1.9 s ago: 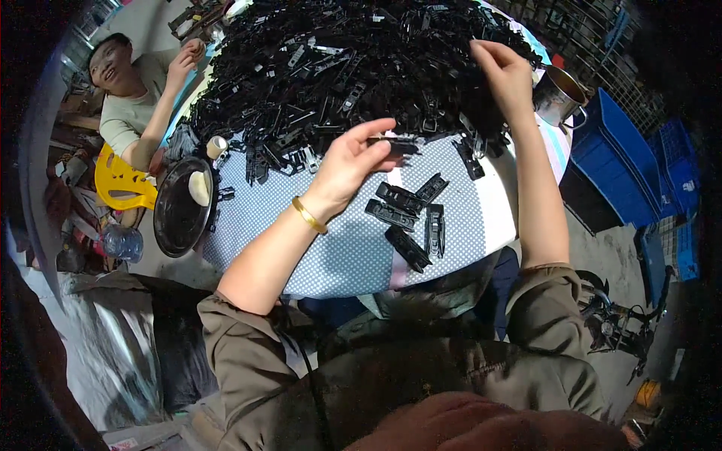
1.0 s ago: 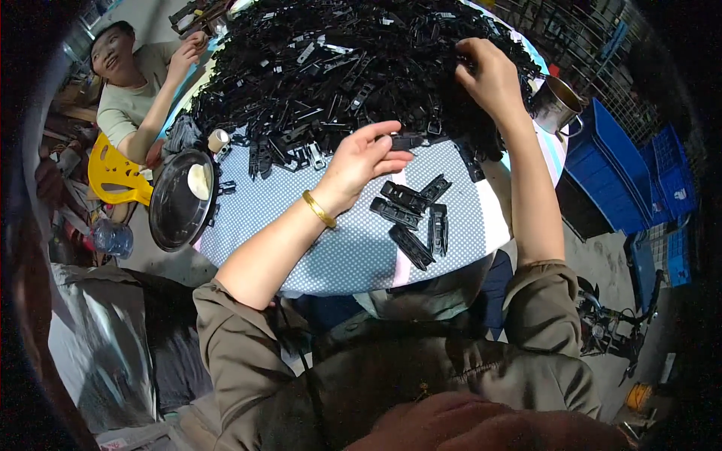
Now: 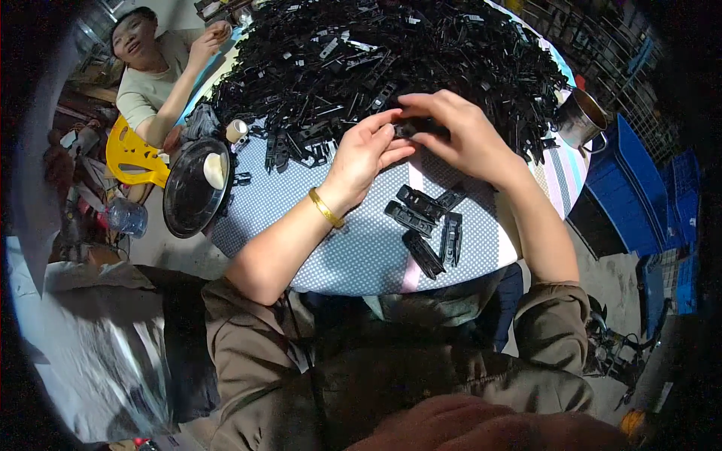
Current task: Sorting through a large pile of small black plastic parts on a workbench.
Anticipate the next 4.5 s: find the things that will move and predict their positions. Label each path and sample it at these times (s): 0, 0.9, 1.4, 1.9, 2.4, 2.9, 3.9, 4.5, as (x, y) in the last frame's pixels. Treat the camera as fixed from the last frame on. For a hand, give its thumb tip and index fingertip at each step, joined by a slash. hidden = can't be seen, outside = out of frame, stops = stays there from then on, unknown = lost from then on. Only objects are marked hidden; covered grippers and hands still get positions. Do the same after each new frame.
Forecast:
long black plastic housing: (411, 127) (396, 122) (438, 178) (434, 189) stops
long black plastic housing: hidden hidden hidden hidden hidden (402, 99) (407, 117) (405, 112)
left hand: (389, 124)/(401, 116) (392, 124)/(390, 98) (430, 184)/(441, 165) (432, 158)/(435, 146) (447, 107)/(447, 104) (407, 108)/(401, 81) (403, 121)/(407, 101) (401, 119)/(399, 94)
right hand: (424, 134)/(407, 95) (415, 130)/(406, 124) (466, 80)/(472, 64) (476, 68)/(477, 56) (487, 74)/(481, 50) (448, 129)/(442, 110) (427, 109)/(429, 90) (423, 114)/(425, 102)

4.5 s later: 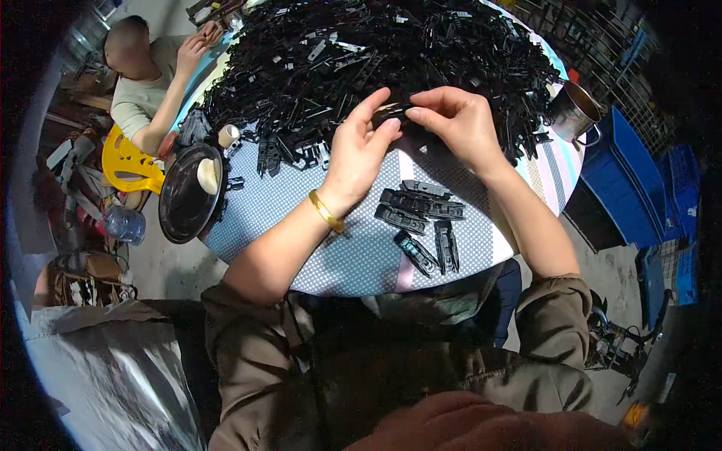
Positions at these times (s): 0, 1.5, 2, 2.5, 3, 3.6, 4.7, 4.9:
long black plastic housing: (394, 112) (370, 100) (388, 103) (404, 121) (395, 122) (402, 132) (465, 210) (465, 210)
left hand: (390, 119)/(388, 94) (348, 102)/(355, 89) (361, 104)/(372, 92) (397, 128)/(405, 115) (384, 120)/(393, 102) (408, 137)/(409, 115) (444, 188)/(453, 173) (457, 163)/(466, 140)
right hand: (412, 113)/(414, 101) (420, 139)/(406, 124) (415, 103)/(412, 78) (410, 105)/(401, 77) (414, 123)/(410, 111) (419, 140)/(410, 124) (486, 94)/(492, 79) (488, 74)/(495, 65)

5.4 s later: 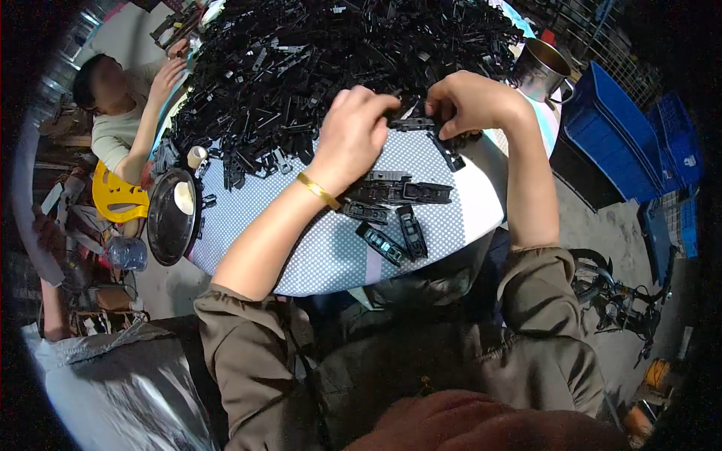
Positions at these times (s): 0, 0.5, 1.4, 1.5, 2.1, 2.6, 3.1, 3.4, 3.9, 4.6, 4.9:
long black plastic housing: (411, 123) (366, 119) (342, 109) (343, 108) (343, 114) (349, 100) (370, 110) (355, 114) (355, 120) (349, 111) (340, 109)
small black plastic clip: (434, 109) (389, 102) (353, 101) (350, 99) hidden hidden hidden hidden hidden hidden hidden
left hand: (380, 119)/(392, 103) (351, 121)/(356, 110) (341, 112)/(343, 93) (337, 110)/(343, 92) (337, 110)/(347, 96) (323, 100)/(337, 85) (347, 110)/(355, 96) (347, 114)/(357, 100) (356, 121)/(374, 111) (345, 112)/(347, 93) (352, 112)/(350, 89)
right hand: (447, 132)/(432, 112) (392, 91)/(376, 64) (364, 107)/(358, 95) (369, 105)/(359, 94) (376, 122)/(353, 111) (382, 68)/(372, 53) (436, 31)/(437, 24) (374, 98)/(362, 81) (362, 116)/(349, 95) (370, 109)/(365, 99) (367, 107)/(358, 95)

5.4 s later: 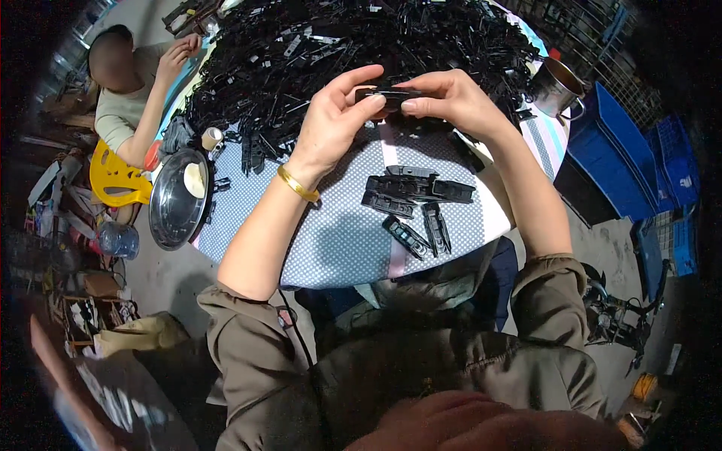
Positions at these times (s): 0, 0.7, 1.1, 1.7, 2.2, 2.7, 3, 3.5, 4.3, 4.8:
long black plastic housing: (386, 96) (412, 181) stops
long black plastic housing: hidden (402, 93) (373, 101) (380, 94) (373, 91) (421, 127) (418, 126) (398, 98) (383, 96) (374, 96)
left hand: (382, 98)/(381, 72) (395, 108)/(394, 89) (380, 106)/(381, 89) (356, 89)/(373, 82) (369, 93)/(370, 79) (414, 133)/(420, 108) (408, 123)/(410, 104) (373, 95)/(392, 94) (373, 94)/(376, 82) (377, 100)/(379, 75)
right hand: (406, 108)/(395, 95) (406, 96)/(398, 70) (436, 45)/(426, 33) (396, 90)/(396, 87) (393, 97)/(396, 86) (423, 37)/(427, 29) (431, 41)/(433, 34) (403, 92)/(396, 82) (412, 87)/(393, 77) (404, 89)/(389, 79)

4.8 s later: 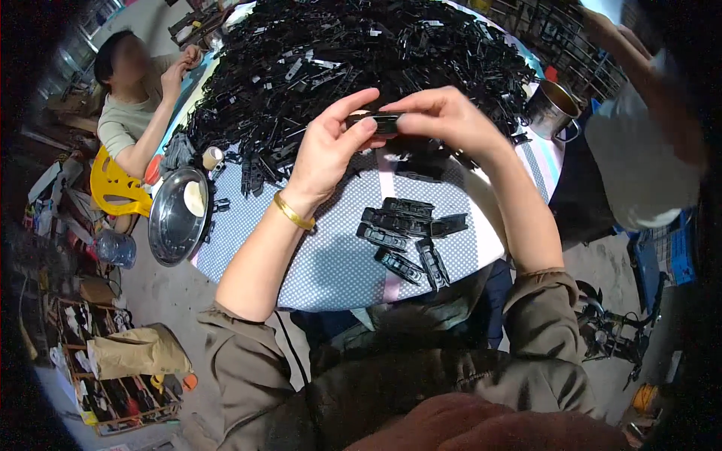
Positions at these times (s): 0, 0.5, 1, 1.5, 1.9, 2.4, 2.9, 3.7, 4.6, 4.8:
long black plastic housing: (376, 122) (421, 184) stops
long black plastic housing: (420, 169) (420, 169) (401, 149) (384, 131) (380, 126) (382, 130) (381, 120) stops
left hand: (378, 126)/(381, 101) (423, 190)/(428, 178) (435, 156)/(445, 141) (372, 134)/(375, 120) (375, 124)/(378, 114) (379, 121)/(383, 119) (376, 117)/(378, 109) (363, 117)/(370, 108) (364, 116)/(369, 113) (365, 110)/(376, 105)
right hand: (405, 116)/(390, 105) (461, 76)/(463, 56) (487, 66)/(479, 50) (474, 86)/(469, 75) (440, 84)/(441, 76) (397, 112)/(392, 101) (399, 107)/(392, 86) (405, 129)/(390, 114) (406, 137)/(385, 122) (403, 133)/(385, 118)

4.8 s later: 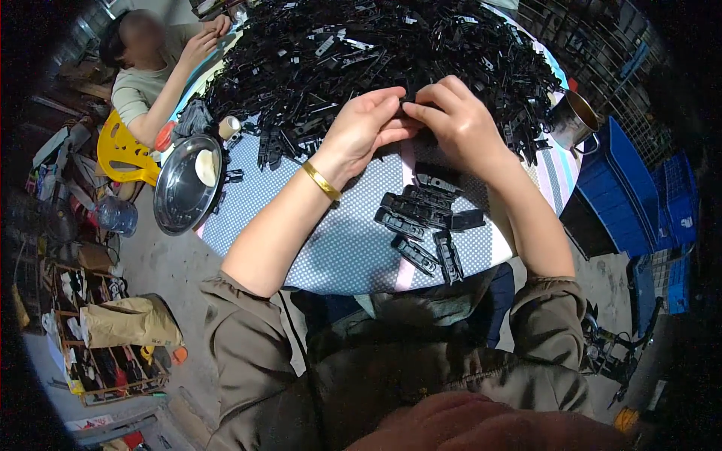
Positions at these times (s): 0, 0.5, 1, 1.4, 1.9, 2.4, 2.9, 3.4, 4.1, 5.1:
long black plastic housing: (405, 109) (414, 100) (408, 97) (366, 76) (373, 77) (400, 105) (400, 111) (387, 109) (391, 106) (439, 177)
left hand: (393, 96)/(403, 93) (389, 87)/(407, 85) (393, 89)/(397, 79) (346, 70)/(349, 61) (355, 76)/(360, 69) (382, 96)/(393, 93) (385, 104)/(396, 98) (392, 110)/(390, 96) (396, 104)/(402, 93) (444, 185)/(452, 172)
right hand: (429, 122)/(413, 106) (423, 103)/(416, 74) (428, 94)/(428, 87) (412, 126)/(396, 105) (425, 98)/(420, 80) (418, 119)/(411, 104) (425, 126)/(417, 113) (415, 122)/(404, 105) (416, 120)/(407, 90) (524, 90)/(533, 87)

